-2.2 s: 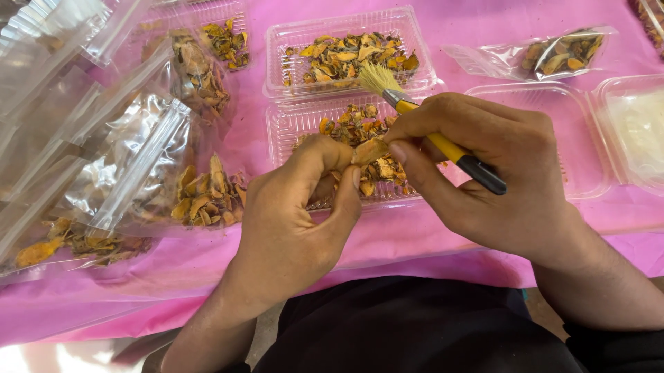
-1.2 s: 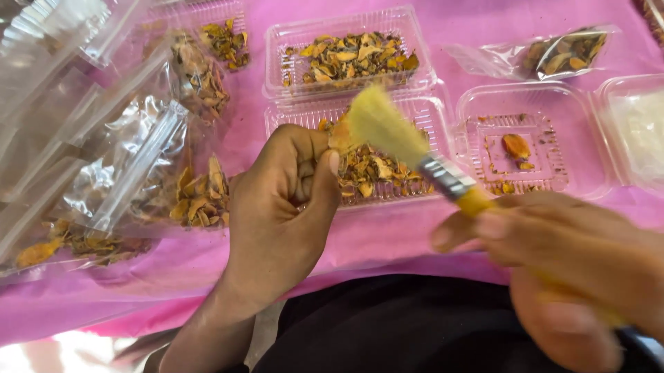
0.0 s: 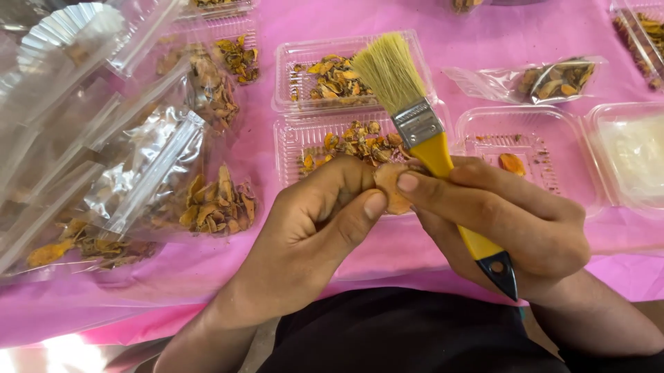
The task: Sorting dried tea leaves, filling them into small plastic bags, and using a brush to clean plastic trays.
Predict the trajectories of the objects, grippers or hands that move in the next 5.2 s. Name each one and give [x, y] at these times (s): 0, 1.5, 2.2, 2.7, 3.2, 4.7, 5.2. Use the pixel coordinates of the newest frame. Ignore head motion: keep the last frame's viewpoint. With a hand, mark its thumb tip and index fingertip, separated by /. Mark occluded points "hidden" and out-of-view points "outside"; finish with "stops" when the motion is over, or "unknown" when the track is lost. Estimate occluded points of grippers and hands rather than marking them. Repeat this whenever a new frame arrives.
yellow-handled paintbrush: [436, 161] [519, 201] [534, 135] [544, 139] [596, 119] [520, 186] [494, 225]
broad dried orange-brown slice: [392, 186] [365, 176] [439, 158] [485, 146] [559, 142] hidden [544, 142]
left hand: [376, 198]/[382, 204] [356, 190]/[339, 210] [366, 187]/[371, 178] [382, 180]/[369, 149] [370, 172]/[364, 183] [352, 167]/[340, 187] [353, 171]/[347, 183]
right hand: [414, 177]/[421, 185] [561, 242]/[516, 187] [503, 145]/[497, 133] [522, 156]/[504, 139] [550, 143]/[549, 122] [532, 193]/[514, 149] [501, 197]/[475, 187]

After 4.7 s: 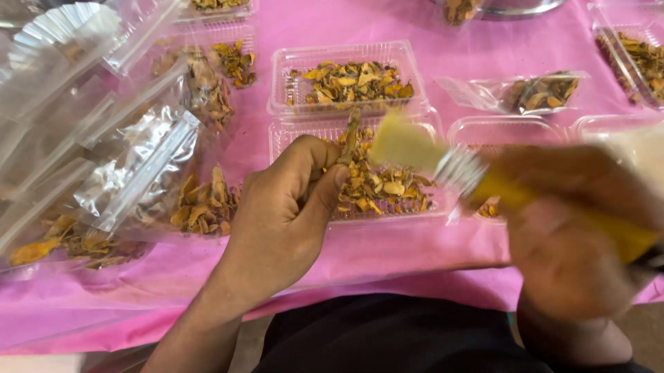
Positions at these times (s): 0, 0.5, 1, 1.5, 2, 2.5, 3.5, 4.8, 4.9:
yellow-handled paintbrush: [503, 192] [478, 229] [470, 187] [461, 198] [495, 213] [487, 240] [598, 135] [470, 231] [515, 198]
long thin dried slice: [350, 138] [351, 141] [397, 195] [375, 188] [365, 189] [345, 174] [519, 132] [516, 149] [516, 149]
left hand: [341, 170]/[329, 190] [341, 174]/[336, 186] [370, 204]/[376, 195] [364, 196]/[355, 219] [353, 195]/[345, 215] [340, 188]/[341, 199] [331, 186]/[336, 167] [338, 165]/[333, 181] [342, 165]/[334, 181]
right hand: [515, 199]/[498, 155] [486, 202]/[461, 192] [409, 198]/[417, 181] [390, 202]/[406, 195] [463, 254]/[457, 241] [516, 267]/[448, 230] [513, 132]/[539, 128] [462, 223]/[437, 200] [507, 206]/[465, 189]

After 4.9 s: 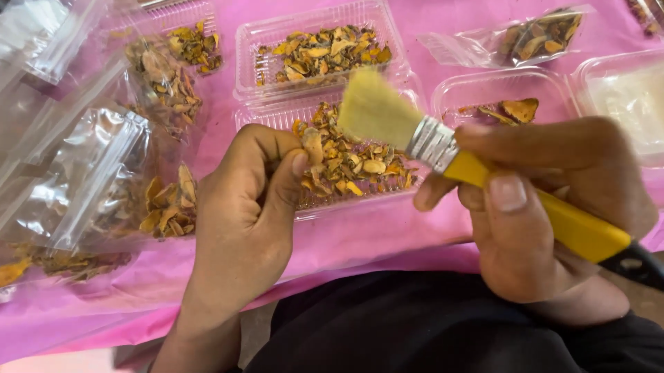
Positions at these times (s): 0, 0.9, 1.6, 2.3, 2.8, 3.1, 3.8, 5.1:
yellow-handled paintbrush: [488, 178] [451, 133] [421, 175] [459, 200] [411, 147] [579, 81] [541, 92] [470, 155]
small pale dried slice: [312, 146] [325, 149] [364, 171] [317, 149] [351, 176] [505, 100] [482, 107] hidden
left hand: [301, 158]/[299, 175] [310, 165]/[311, 182] [339, 187]/[357, 171] [311, 166]/[301, 192] [339, 186]/[342, 196] [283, 162]/[311, 127] [317, 162]/[305, 178] [316, 174]/[300, 196]
right hand: [477, 190]/[436, 171] [431, 142]/[414, 123] [359, 176]/[364, 166] [458, 188]/[437, 174] [381, 169]/[374, 146] [501, 93]/[504, 87] [493, 119]/[484, 100] [409, 140]/[408, 96]

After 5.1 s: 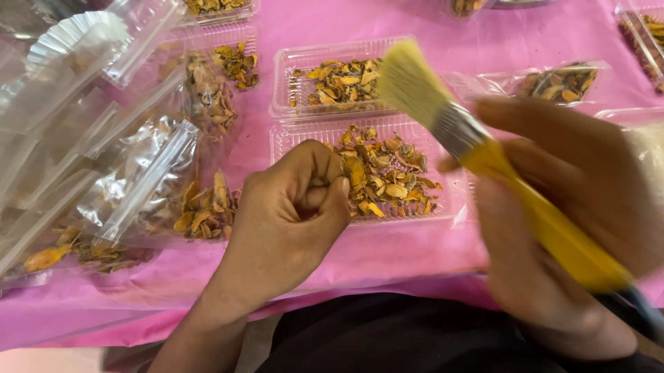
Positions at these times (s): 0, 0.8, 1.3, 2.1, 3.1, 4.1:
yellow-handled paintbrush: [503, 181] [457, 186] [450, 180] [491, 247] [618, 119] [463, 163]
small oval dried orange slice: [354, 171] [365, 182] [390, 191] [359, 172] hidden hidden
left hand: [347, 186]/[333, 205] [355, 201]/[345, 207] [374, 207]/[383, 221] [355, 192]/[356, 200] [327, 225]/[379, 199] [354, 194]/[358, 189]
right hand: [446, 162]/[448, 124] [427, 184]/[415, 144] [399, 186]/[421, 198] [498, 251]/[453, 217] [577, 122]/[559, 116] [408, 176]/[400, 168]

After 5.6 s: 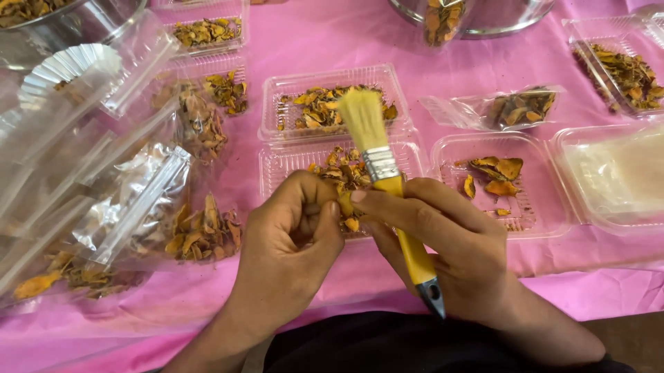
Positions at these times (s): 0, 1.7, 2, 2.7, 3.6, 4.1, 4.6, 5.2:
yellow-handled paintbrush: [394, 202] [465, 261] [467, 261] [556, 143] [419, 188] [409, 208] [406, 214] [460, 274]
small dried yellow slice: [345, 202] [336, 212] [332, 215] hidden hidden hidden hidden hidden
small round dried tan slice: hidden hidden hidden hidden hidden [360, 215] [357, 229] [339, 209]
left hand: [341, 212]/[333, 224] [338, 224]/[330, 234] [336, 220]/[323, 234] [321, 207]/[320, 189] [342, 225]/[344, 225] [354, 222]/[346, 237] [352, 241]/[345, 253] [333, 211]/[321, 228]
right hand: [367, 216]/[367, 199] [528, 276]/[467, 235] [476, 235]/[442, 263] [520, 148]/[512, 139] [379, 206]/[380, 201] [367, 223]/[370, 210] [357, 233]/[363, 214] [439, 219]/[404, 252]

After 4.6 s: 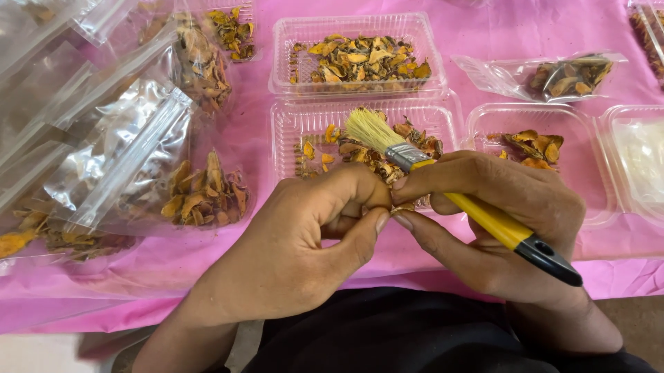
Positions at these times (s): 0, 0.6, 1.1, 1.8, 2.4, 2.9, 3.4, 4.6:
yellow-handled paintbrush: [454, 193] [501, 263] [477, 258] [449, 194] [466, 191] [564, 245] [476, 203] [462, 86]
small round dried tan slice: [393, 206] [370, 181] [363, 162] [395, 184] [401, 191] [378, 170] [413, 198] hidden
left hand: [386, 220]/[378, 233] [362, 183]/[349, 202] [364, 179]/[356, 191] [391, 205]/[381, 220] [385, 209]/[386, 209] [374, 187]/[365, 202] [400, 216]/[412, 199] [324, 175]/[330, 171]
right hand: [390, 211]/[402, 190] [483, 200]/[434, 234] [509, 202]/[462, 232] [395, 191]/[412, 185] [436, 204]/[431, 182] [568, 288]/[490, 242] [423, 207]/[432, 182] [481, 150]/[435, 148]

